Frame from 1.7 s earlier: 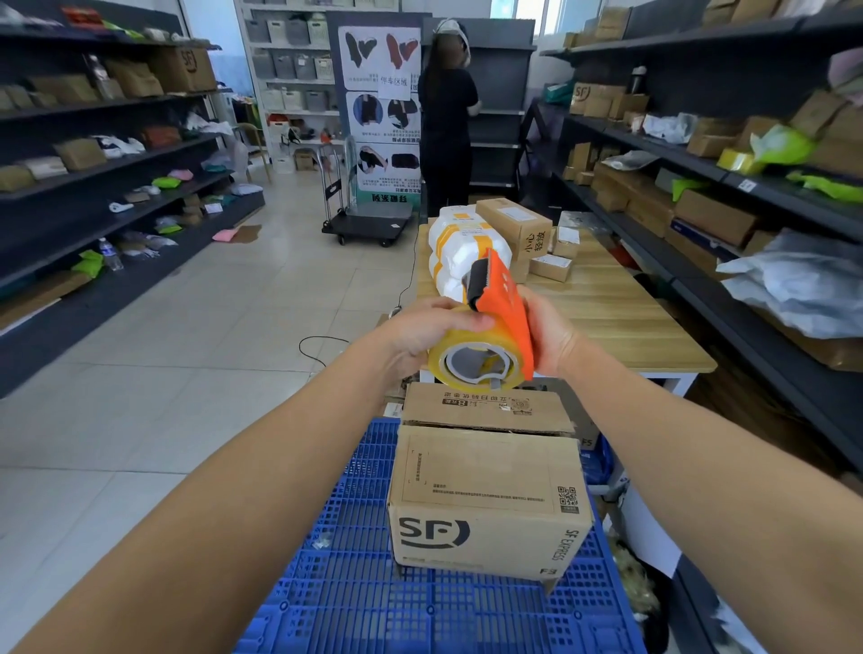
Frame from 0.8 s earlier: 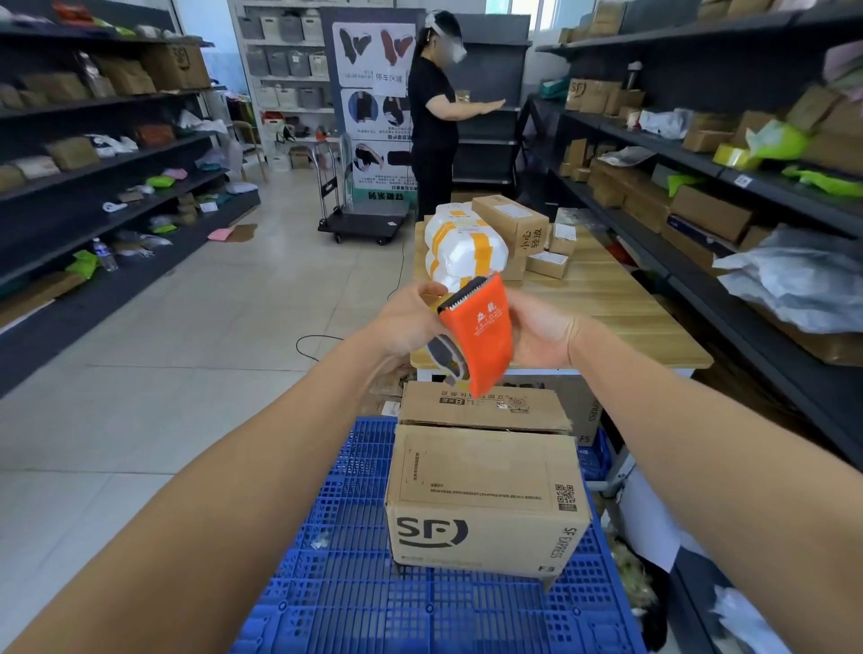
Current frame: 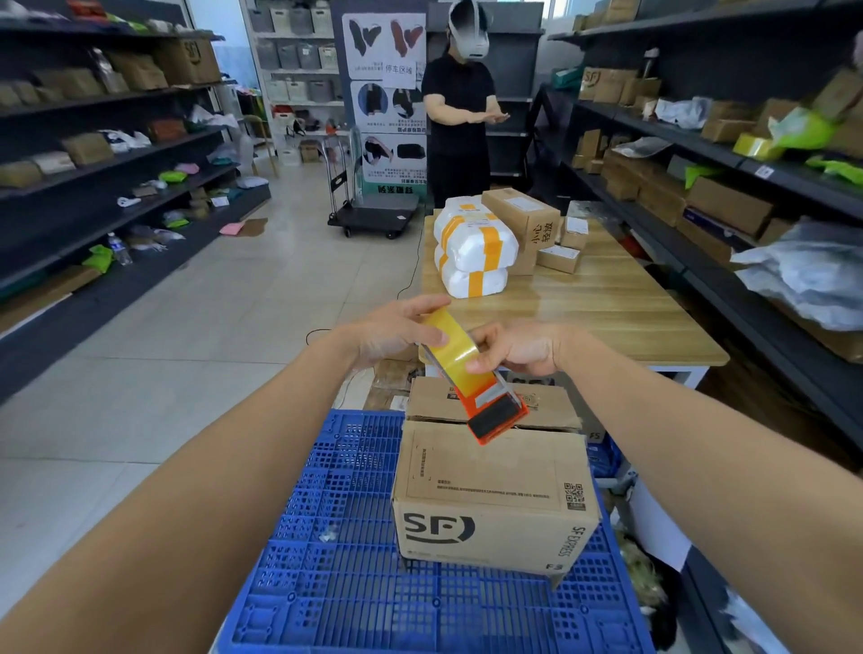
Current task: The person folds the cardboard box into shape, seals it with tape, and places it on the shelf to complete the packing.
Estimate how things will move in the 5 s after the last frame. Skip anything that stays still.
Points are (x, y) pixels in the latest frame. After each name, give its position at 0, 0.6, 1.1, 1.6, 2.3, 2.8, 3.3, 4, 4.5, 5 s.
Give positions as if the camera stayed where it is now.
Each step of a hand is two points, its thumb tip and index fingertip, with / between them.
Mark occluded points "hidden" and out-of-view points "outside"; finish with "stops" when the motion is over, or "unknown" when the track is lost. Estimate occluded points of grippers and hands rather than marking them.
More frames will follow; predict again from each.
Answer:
orange tape dispenser with yellow tape roll: (469, 372) (475, 386) (473, 386) (476, 386) (480, 388) (481, 385) (487, 390) (500, 392) (499, 388) (506, 381)
left hand: (451, 343)/(453, 306) (447, 355)/(458, 329) (440, 347)/(441, 319) (424, 336)/(437, 326) (428, 338)/(430, 337) (435, 326)/(439, 327) (444, 332)/(446, 323) (453, 336)/(440, 320) (455, 337)/(446, 320) (455, 334)/(462, 316)
right hand: (460, 378)/(444, 369) (475, 390)/(457, 381) (476, 395)/(459, 384) (482, 398)/(464, 385) (487, 402)/(464, 387) (487, 397)/(469, 383) (492, 403)/(474, 387) (504, 406)/(489, 393) (502, 402)/(487, 385) (512, 400)/(497, 382)

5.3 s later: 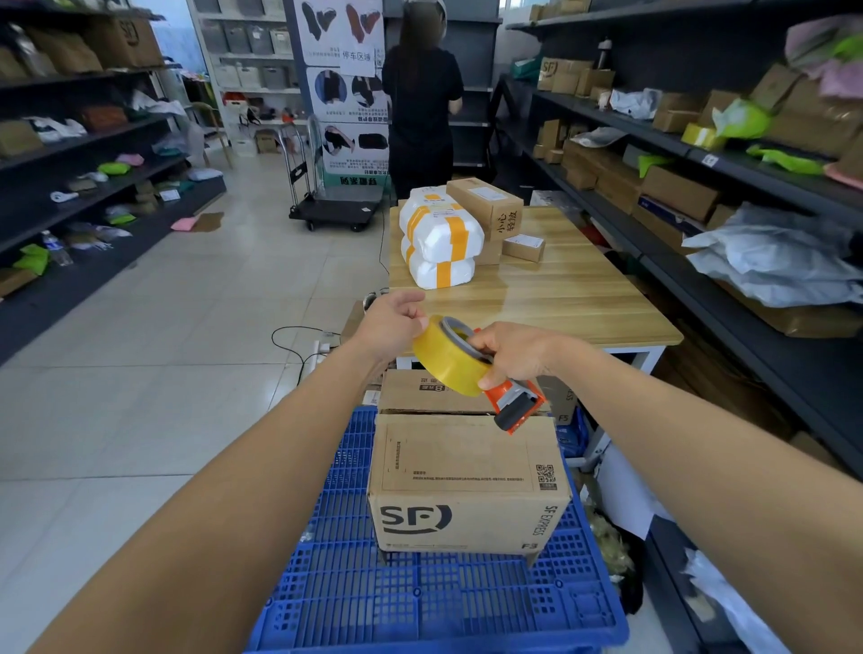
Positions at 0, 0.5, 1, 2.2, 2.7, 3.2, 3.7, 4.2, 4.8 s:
orange tape dispenser with yellow tape roll: (472, 368) (472, 366) (475, 364) (481, 366) (479, 372) (482, 377) (484, 376) (483, 362) (488, 394)
left hand: (425, 322)/(421, 298) (417, 320)/(427, 318) (430, 309)/(434, 313) (436, 309)/(436, 297) (435, 313)/(437, 298) (479, 346)/(452, 316) (462, 320)/(459, 338) (466, 325)/(466, 343) (473, 322)/(461, 334)
right hand: (478, 386)/(468, 371) (481, 387)/(470, 371) (483, 385)/(467, 367) (486, 385)/(473, 368) (484, 391)/(470, 375) (478, 377)/(468, 370) (473, 368)/(450, 369) (476, 348)/(445, 346) (454, 369)/(446, 362)

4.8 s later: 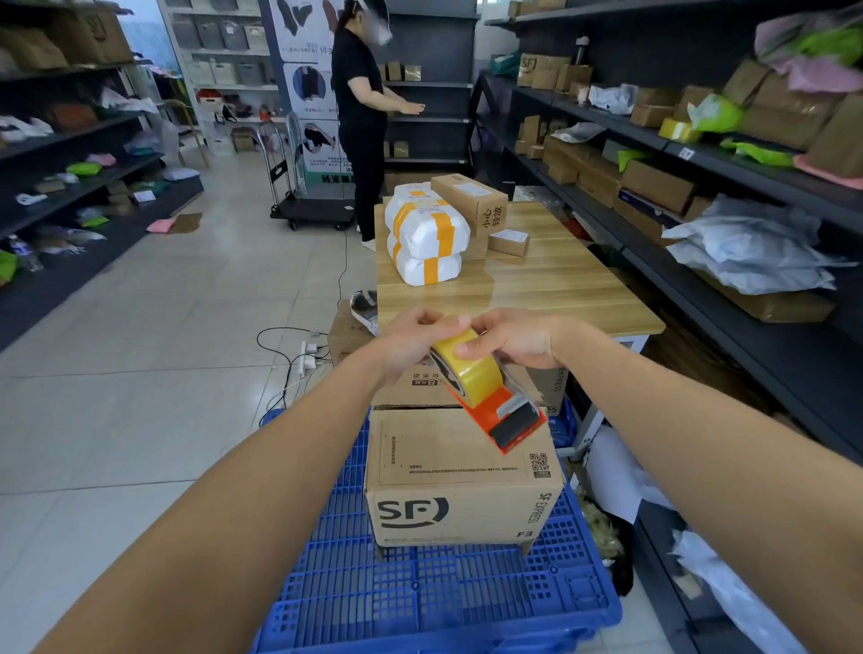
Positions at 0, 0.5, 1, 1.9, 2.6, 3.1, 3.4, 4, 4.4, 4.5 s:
orange tape dispenser with yellow tape roll: (483, 384) (475, 381) (464, 361) (458, 328) (457, 328) (455, 333) (454, 332) (454, 336) (468, 335) (469, 336)
left hand: (466, 314)/(454, 327) (453, 322)/(462, 329) (464, 338)/(462, 300) (469, 297)/(448, 298) (471, 306)/(458, 293) (463, 313)/(454, 299) (470, 308)/(455, 296) (449, 323)/(453, 297) (466, 312)/(475, 299) (468, 310)/(475, 301)
right hand: (449, 361)/(440, 355) (468, 383)/(445, 366) (463, 354)/(440, 343) (466, 294)/(456, 308) (466, 290)/(452, 303) (470, 299)/(460, 310) (469, 294)/(456, 308) (468, 296)/(458, 310) (482, 289)/(476, 305) (480, 291)/(472, 304)

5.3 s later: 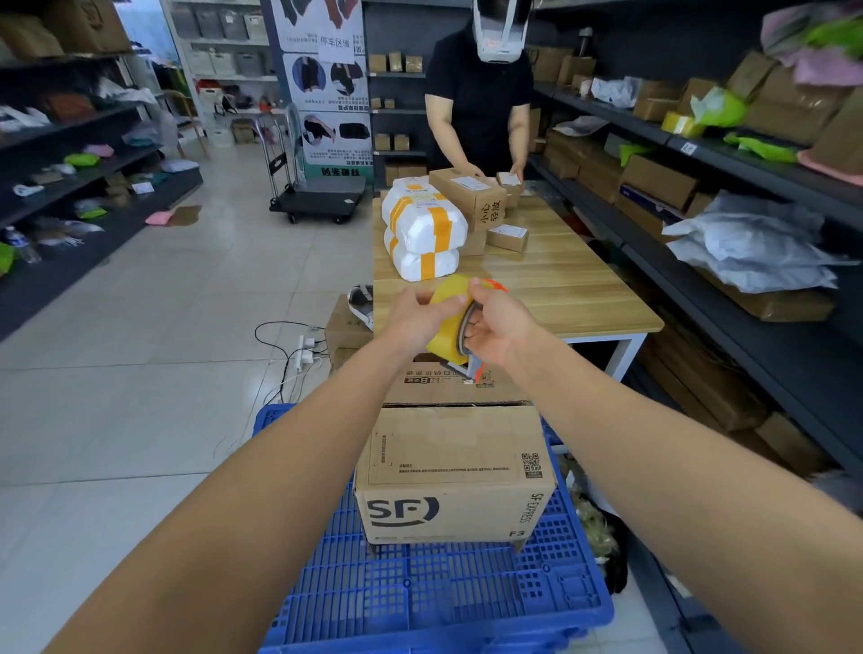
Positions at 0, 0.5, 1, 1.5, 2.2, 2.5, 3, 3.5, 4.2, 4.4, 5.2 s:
orange tape dispenser with yellow tape roll: (457, 326) (444, 329) (446, 332) (447, 337) (449, 339) (448, 336) (471, 311) (465, 311) (453, 336) (451, 337) (455, 346)
left hand: (473, 297)/(446, 298) (458, 305)/(447, 289) (459, 308)/(448, 290) (456, 317)/(451, 292) (461, 319)/(453, 294) (454, 318)/(443, 292) (438, 326)/(435, 325) (425, 329)/(424, 321) (460, 318)/(455, 313) (460, 321)/(455, 312) (465, 328)/(459, 316)
right hand: (468, 287)/(452, 298) (462, 287)/(447, 296) (460, 290)/(448, 301) (465, 295)/(451, 301) (462, 291)/(447, 301) (456, 293)/(441, 302) (447, 294)/(444, 303) (450, 281)/(447, 291) (459, 292)/(452, 302) stops

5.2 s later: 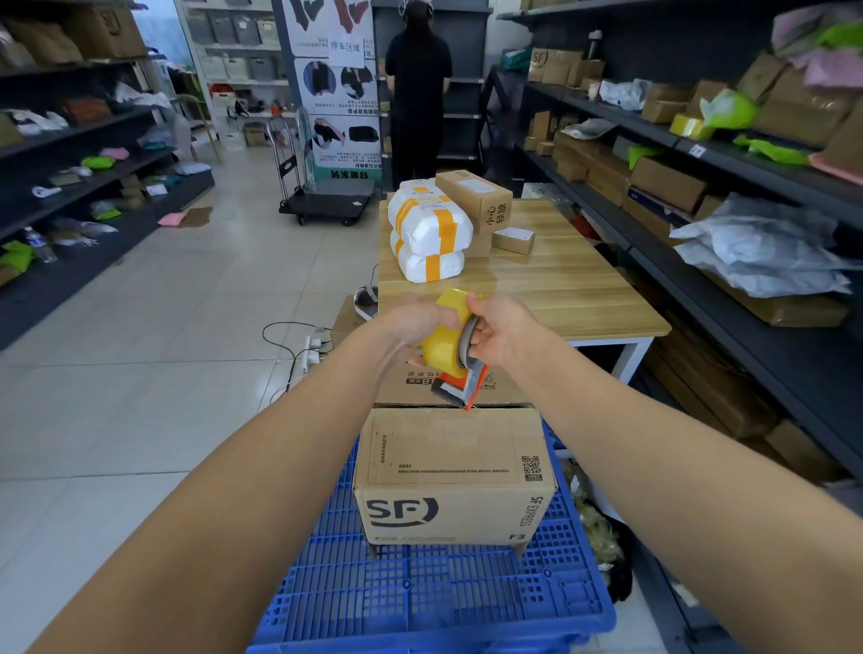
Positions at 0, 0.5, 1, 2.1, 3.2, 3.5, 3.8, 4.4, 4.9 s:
orange tape dispenser with yellow tape roll: (454, 347) (456, 351) (454, 354) (454, 358) (460, 360) (463, 366) (462, 373) (457, 372) (455, 359)
left hand: (464, 328)/(459, 316) (450, 334)/(448, 322) (460, 334)/(455, 324) (464, 334)/(454, 326) (447, 325)/(463, 310) (457, 333)/(466, 326) (456, 338)/(468, 334) (453, 328)/(457, 335) (444, 310)/(438, 309)
right hand: (461, 299)/(451, 306) (457, 302)/(450, 310) (456, 305)/(452, 317) (458, 310)/(451, 319) (460, 303)/(454, 312) (462, 311)/(452, 317) (463, 318)/(447, 322) (453, 313)/(448, 321) (455, 305)/(446, 309)

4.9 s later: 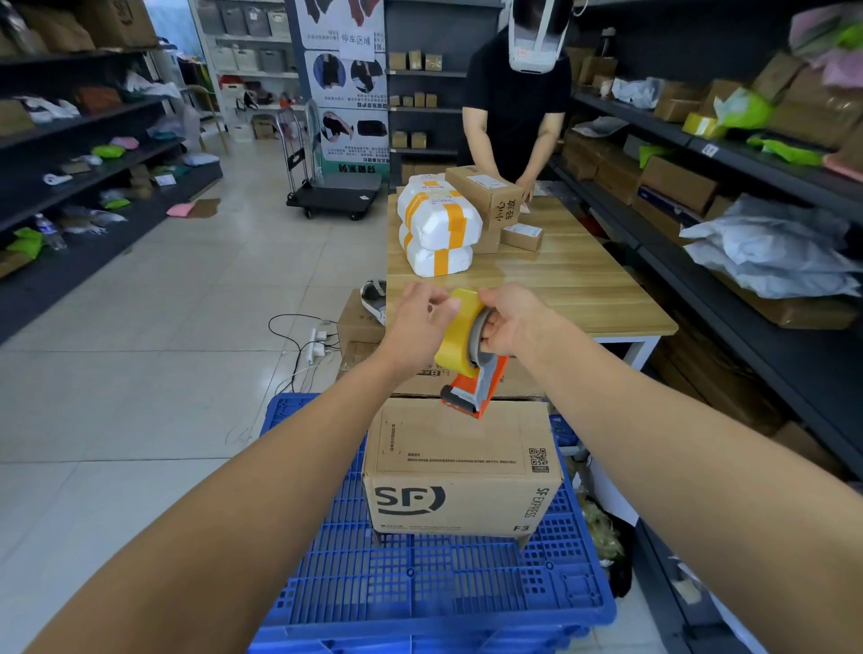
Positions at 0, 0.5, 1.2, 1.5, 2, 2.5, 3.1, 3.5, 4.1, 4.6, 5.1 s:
orange tape dispenser with yellow tape roll: (468, 349) (460, 349) (457, 355) (456, 355) (458, 357) (452, 364) (445, 366) (447, 362) (442, 357) (447, 354) (463, 355)
left hand: (459, 301)/(452, 300) (469, 319)/(459, 311) (472, 321)/(456, 317) (460, 324)/(452, 317) (469, 320)/(453, 321) (466, 326)/(453, 323) (460, 324)/(443, 324) (461, 330)/(448, 322) (455, 325)/(448, 316) (470, 323)/(450, 312) (475, 313)/(476, 296)
right hand: (469, 297)/(460, 300) (467, 299)/(456, 307) (462, 308)/(454, 313) (458, 307)/(451, 314) (461, 306)/(453, 314) (461, 313)/(453, 316) (450, 315)/(442, 321) (455, 311)/(448, 319) (460, 311)/(447, 316) (464, 308)/(448, 312) (480, 301)/(471, 304)

